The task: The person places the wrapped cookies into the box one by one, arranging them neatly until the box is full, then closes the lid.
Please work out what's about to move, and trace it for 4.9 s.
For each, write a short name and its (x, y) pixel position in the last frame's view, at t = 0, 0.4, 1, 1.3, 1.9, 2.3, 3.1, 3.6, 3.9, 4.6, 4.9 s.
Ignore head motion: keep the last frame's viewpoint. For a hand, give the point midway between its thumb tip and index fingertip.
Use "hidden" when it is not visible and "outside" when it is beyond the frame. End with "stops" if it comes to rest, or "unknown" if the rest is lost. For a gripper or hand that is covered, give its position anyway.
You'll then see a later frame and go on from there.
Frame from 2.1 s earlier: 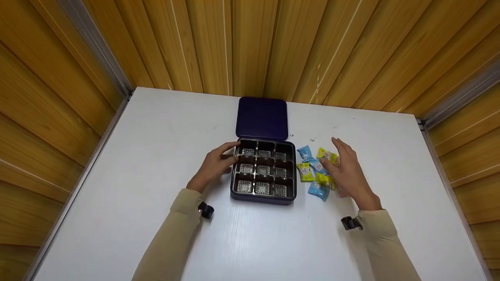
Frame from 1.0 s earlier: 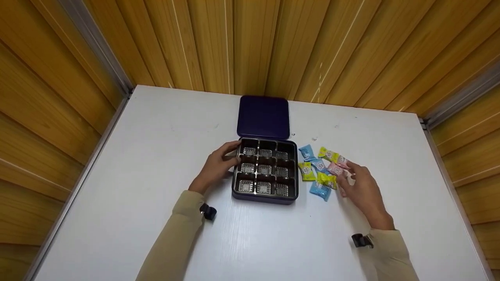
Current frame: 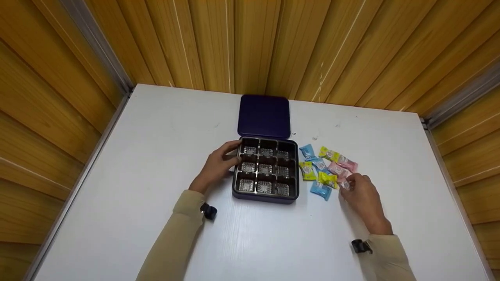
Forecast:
pink wrapped cookie: (345, 184) (346, 184) (351, 182) (350, 182) (351, 182) (353, 179) (338, 170) (325, 166) (316, 165) (289, 169) (280, 169)
right hand: (348, 188) (350, 187) (353, 184) (353, 183) (354, 183) (356, 179) (342, 172) (330, 167) (320, 167) (294, 172) (285, 172)

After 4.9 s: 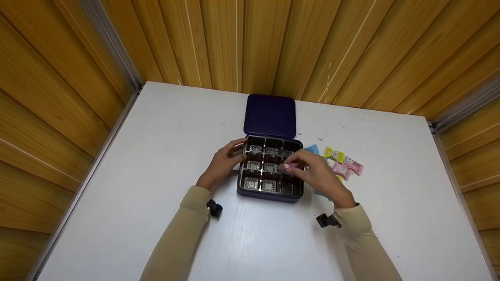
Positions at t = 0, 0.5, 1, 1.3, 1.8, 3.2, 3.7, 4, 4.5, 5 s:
pink wrapped cookie: (285, 167) (266, 170) (256, 173) (252, 177) (250, 180) (251, 182) stops
right hand: (290, 170) (270, 173) (259, 177) (255, 180) (253, 184) (254, 184) (258, 179) (264, 175) (281, 168) (295, 165)

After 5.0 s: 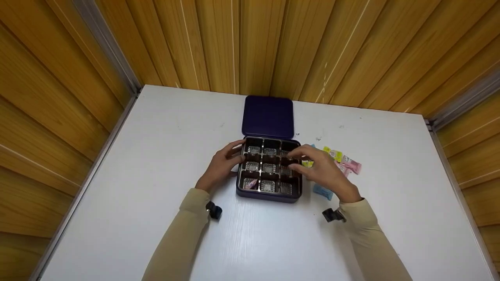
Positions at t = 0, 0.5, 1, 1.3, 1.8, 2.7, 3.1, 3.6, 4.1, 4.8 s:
right hand: (293, 165) (304, 160) (318, 156) (326, 154) (332, 153) (349, 157) (352, 160) (353, 164) (353, 165) (358, 165)

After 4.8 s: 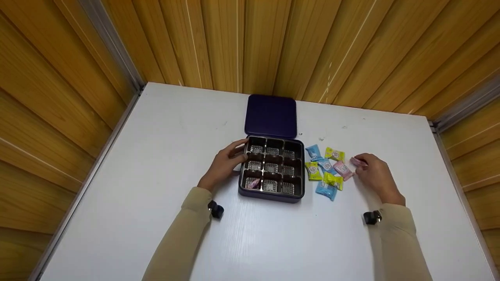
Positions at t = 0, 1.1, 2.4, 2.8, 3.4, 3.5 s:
pink wrapped cookie: (358, 162) (359, 164) (342, 158) (336, 157) (326, 157) (324, 157)
right hand: (360, 166) (362, 166) (346, 160) (340, 159) (330, 159) (328, 160)

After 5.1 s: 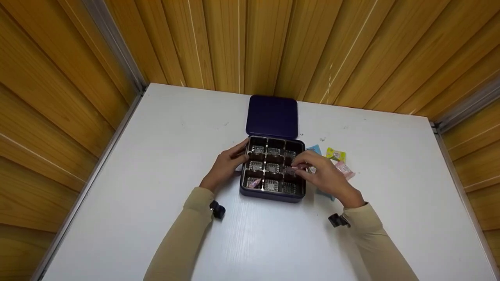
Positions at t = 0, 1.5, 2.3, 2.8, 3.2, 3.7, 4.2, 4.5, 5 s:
pink wrapped cookie: (291, 170) (275, 181) stops
right hand: (298, 172) (279, 184) (279, 186) (279, 187) (281, 184) (290, 178) (303, 169) (313, 168) (329, 167)

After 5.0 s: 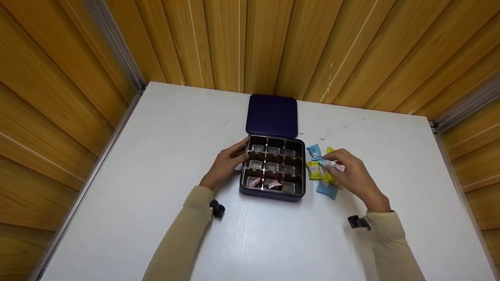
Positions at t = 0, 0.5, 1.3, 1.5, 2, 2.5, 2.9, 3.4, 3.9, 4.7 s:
right hand: (328, 166) (338, 164) (345, 165) (346, 166) (344, 170) (346, 171) (348, 170) (350, 168) (351, 168) (348, 166)

